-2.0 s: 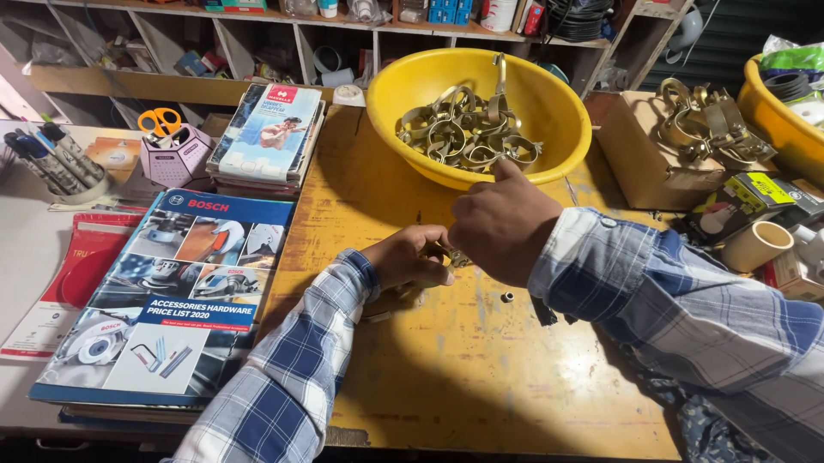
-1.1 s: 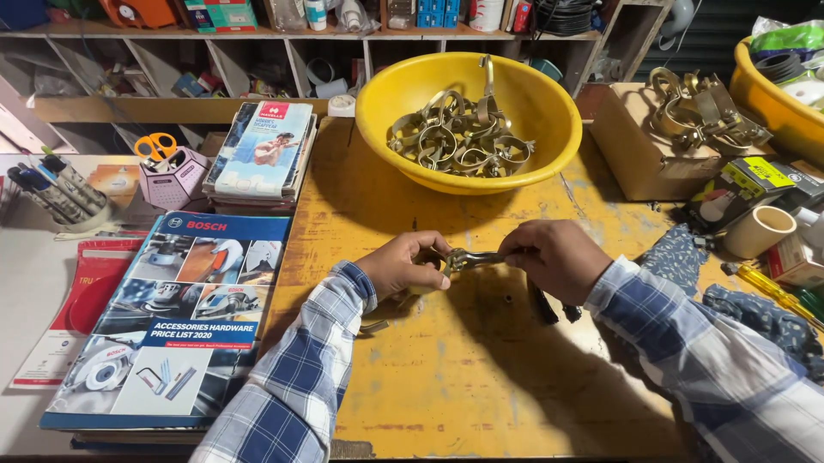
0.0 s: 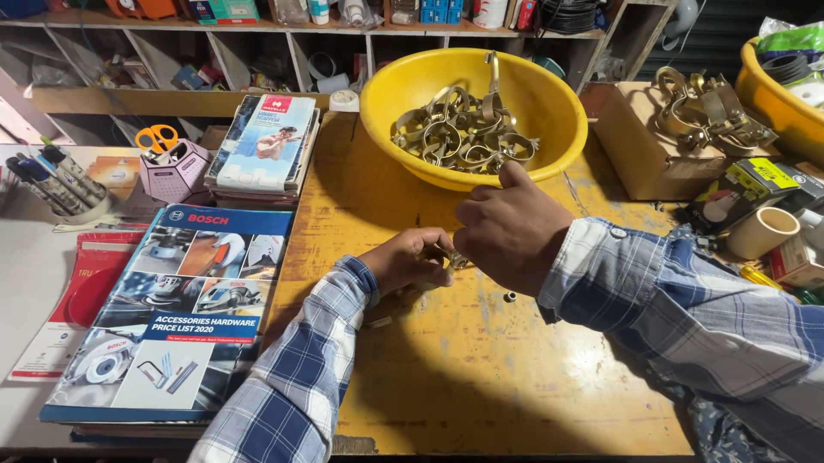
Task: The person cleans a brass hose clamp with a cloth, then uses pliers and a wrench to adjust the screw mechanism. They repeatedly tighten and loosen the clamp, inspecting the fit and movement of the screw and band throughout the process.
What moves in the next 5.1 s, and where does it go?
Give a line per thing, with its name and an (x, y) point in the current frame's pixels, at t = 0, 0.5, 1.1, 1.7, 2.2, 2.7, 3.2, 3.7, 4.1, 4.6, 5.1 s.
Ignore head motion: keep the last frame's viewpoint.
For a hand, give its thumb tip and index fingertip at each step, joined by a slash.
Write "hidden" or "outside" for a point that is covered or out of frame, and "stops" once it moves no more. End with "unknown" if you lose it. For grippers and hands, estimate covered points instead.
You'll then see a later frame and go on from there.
brass hose clamp with hook: (422, 278) (424, 271) (420, 271) (422, 270) (430, 276) (426, 273) (429, 274) (436, 275) (439, 277) (452, 282) (454, 274)
steel open-ended wrench: (489, 252) (488, 259) (482, 299) (474, 293) (477, 280) (494, 285) (494, 288) (486, 284) (490, 290) (509, 243) (515, 239)
left hand: (449, 282)/(452, 260) (447, 268)/(451, 251) (444, 266)/(447, 249) (448, 275)/(449, 251) (452, 286)/(455, 262) (453, 285)/(454, 259) (456, 285)/(452, 259) (459, 293)/(455, 266) (461, 294)/(456, 265) (459, 314)/(460, 272) (460, 307)/(458, 229)
right hand: (473, 253)/(489, 257) (507, 271)/(502, 264) (483, 304)/(484, 301) (478, 296)/(473, 295) (476, 298)/(484, 288) (488, 294)/(487, 291) (490, 276)/(489, 283) (490, 286)/(490, 293) (487, 301)/(492, 289) (511, 258)/(509, 244) (520, 241)/(515, 234)

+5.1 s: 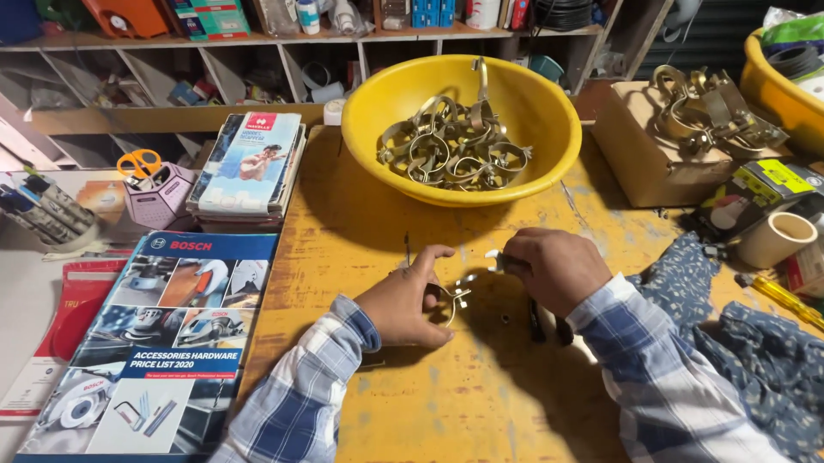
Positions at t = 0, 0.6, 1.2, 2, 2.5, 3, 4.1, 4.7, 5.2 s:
brass hose clamp with hook: (443, 302) (442, 302) (442, 302) (428, 301) stops
steel open-ended wrench: (507, 262) (504, 268) (497, 276) (477, 297) (468, 292) (464, 315) (462, 302) (480, 312) (475, 311)
left hand: (449, 338)/(446, 252) (450, 333)/(453, 253) (450, 330)/(454, 287) (444, 329)/(448, 294) (436, 318)/(442, 289) (440, 316)/(442, 290) (443, 318)/(440, 288) (446, 318)/(446, 289) (447, 315)/(448, 288)
right hand: (512, 264)/(507, 257) (514, 268)/(508, 264) (510, 275)/(502, 272) (497, 308)/(483, 300) (480, 306)/(477, 302) (468, 328)/(467, 313) (465, 312)/(472, 307) (476, 324)/(476, 313) (480, 325)/(480, 315)

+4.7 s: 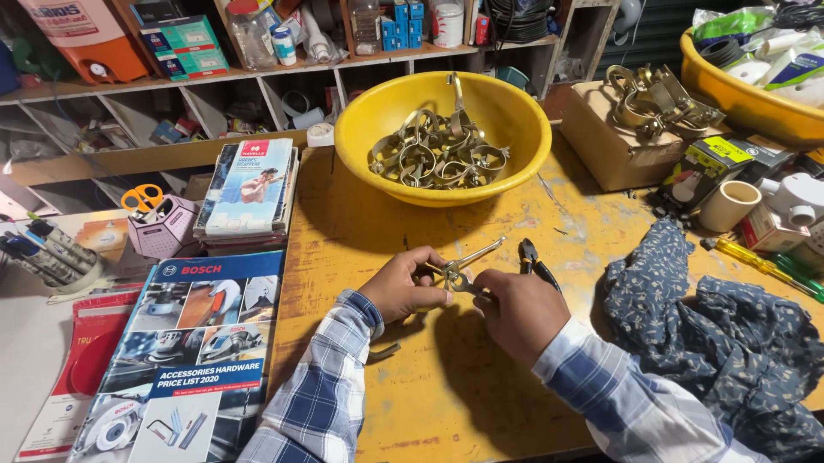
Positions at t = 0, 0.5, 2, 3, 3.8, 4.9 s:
brass hose clamp with hook: (426, 286) (427, 284) (429, 282) (422, 287) (428, 287) (425, 262)
steel open-ended wrench: (479, 292) (475, 290) (473, 291) (477, 299) (494, 282) (495, 215)
steel double open-ended wrench: (478, 253) (479, 253) (481, 252) (469, 254) (476, 252) (472, 222)
left hand: (450, 300)/(446, 277) (450, 298)/(448, 276) (452, 300)/(445, 273) (445, 302)/(436, 273) (449, 302)/(442, 277) (433, 282)/(417, 228)
right hand: (477, 303)/(476, 294) (481, 301)/(480, 294) (472, 292)/(477, 293) (481, 288)/(481, 300) (494, 290)/(492, 295) (487, 224)/(492, 213)

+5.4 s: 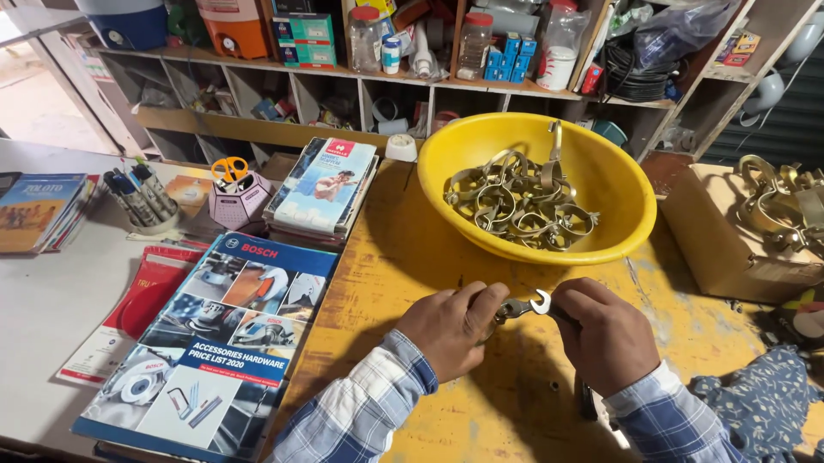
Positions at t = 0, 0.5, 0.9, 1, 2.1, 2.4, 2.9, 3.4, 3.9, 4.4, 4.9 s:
brass hose clamp with hook: (489, 324) (495, 339) (490, 352) (491, 353) (488, 353) (493, 352) (497, 363) (512, 373) (512, 364) (512, 364) (503, 355)
steel open-ended wrench: (555, 310) (553, 318) (566, 329) (564, 330) (540, 334) (541, 327) (553, 319) (554, 320) (556, 329) (542, 329) (560, 320)
steel double open-ended wrench: (525, 307) (527, 318) (535, 333) (535, 334) (520, 341) (523, 334) (531, 342) (536, 344) (539, 343) (536, 342) (538, 326)
left hand: (478, 342)/(497, 291) (486, 361)/(501, 321) (499, 388)/(504, 334) (500, 390)/(504, 340) (494, 390)/(513, 334) (496, 385)/(514, 308) (494, 393)/(533, 303) (508, 406)/(552, 320) (507, 388)/(529, 323) (506, 389)/(528, 344) (511, 389)/(522, 335)
right hand: (552, 313)/(552, 303) (551, 323)/(552, 313) (553, 336)/(561, 322) (554, 339)/(561, 325) (560, 344)/(547, 335) (559, 333)/(548, 324) (545, 333)/(545, 317) (529, 340)/(525, 324) (550, 335)/(542, 322) (544, 337)/(529, 322) (551, 334)/(559, 310)

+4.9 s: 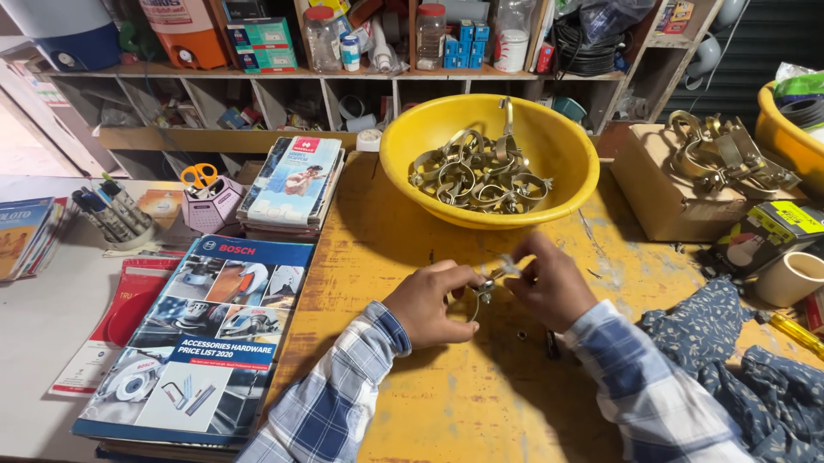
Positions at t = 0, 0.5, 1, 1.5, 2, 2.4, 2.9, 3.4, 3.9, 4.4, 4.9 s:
brass hose clamp with hook: (465, 302) (443, 273) (441, 281) (444, 283) (448, 280) (450, 279) (449, 279) (450, 275) (453, 283) (449, 272) (455, 279)
steel open-ended wrench: (514, 269) (514, 263) (490, 270) (475, 269) (492, 287) (515, 276) (486, 264) (485, 267) (484, 269) (519, 260) (474, 270)
steel double open-ended wrench: (496, 277) (482, 265) (482, 280) (481, 284) (479, 274) (490, 270) (490, 278) (491, 279) (491, 281) (481, 269) (480, 269)
left hand: (473, 330)/(479, 283) (461, 301)/(459, 267) (464, 302)/(457, 273) (466, 313)/(466, 278) (470, 301)/(466, 273) (472, 301)/(467, 273) (473, 305)/(470, 274) (472, 303)/(464, 272) (472, 313)/(476, 281) (469, 291)/(465, 265) (477, 304)/(466, 273)
right hand: (507, 282)/(512, 260) (511, 273)/(510, 260) (511, 270)/(499, 265) (509, 268)/(485, 272) (496, 291)/(489, 289) (518, 286)/(514, 280) (510, 261)/(495, 265) (489, 269)/(488, 276) (505, 266)/(496, 269) (529, 267)/(523, 260) (495, 261)/(487, 262)

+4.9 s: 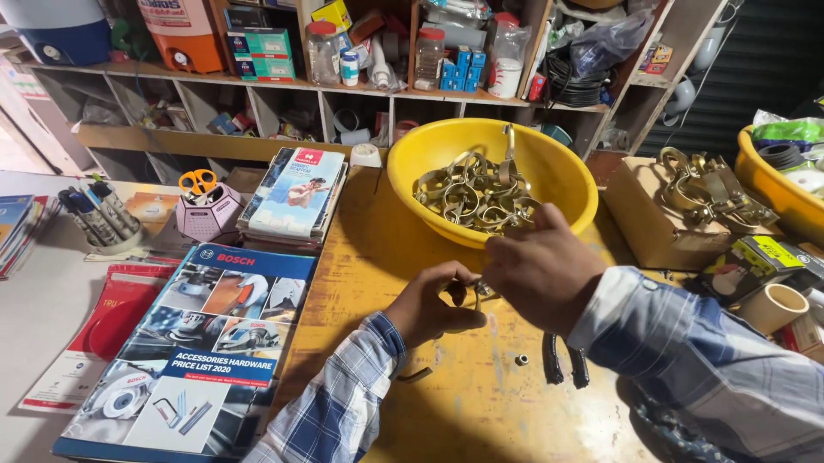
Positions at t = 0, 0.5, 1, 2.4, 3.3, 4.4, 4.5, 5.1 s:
brass hose clamp with hook: (462, 297) (458, 292) (468, 296) (471, 301) (439, 328) (463, 321) (464, 320) (386, 262)
steel open-ended wrench: (487, 289) (523, 285) (521, 295) (509, 295) (562, 285) (472, 317) (480, 316) (475, 332)
steel double open-ended wrench: (487, 289) (483, 289) hidden hidden (502, 286) (502, 297) stops
left hand: (483, 322)/(474, 292) (480, 315)/(475, 286) (490, 323)/(482, 288) (488, 326)/(480, 287) (470, 301)/(457, 290) (458, 270)/(459, 287) (457, 269)/(458, 287) (341, 211)/(375, 219)
right hand: (508, 281)/(500, 282) (521, 294)/(519, 292) (494, 288)/(493, 298) (492, 282)/(493, 299) (538, 282)/(540, 290) (462, 338)/(463, 298) (464, 337)/(464, 297) (473, 334)/(462, 312)

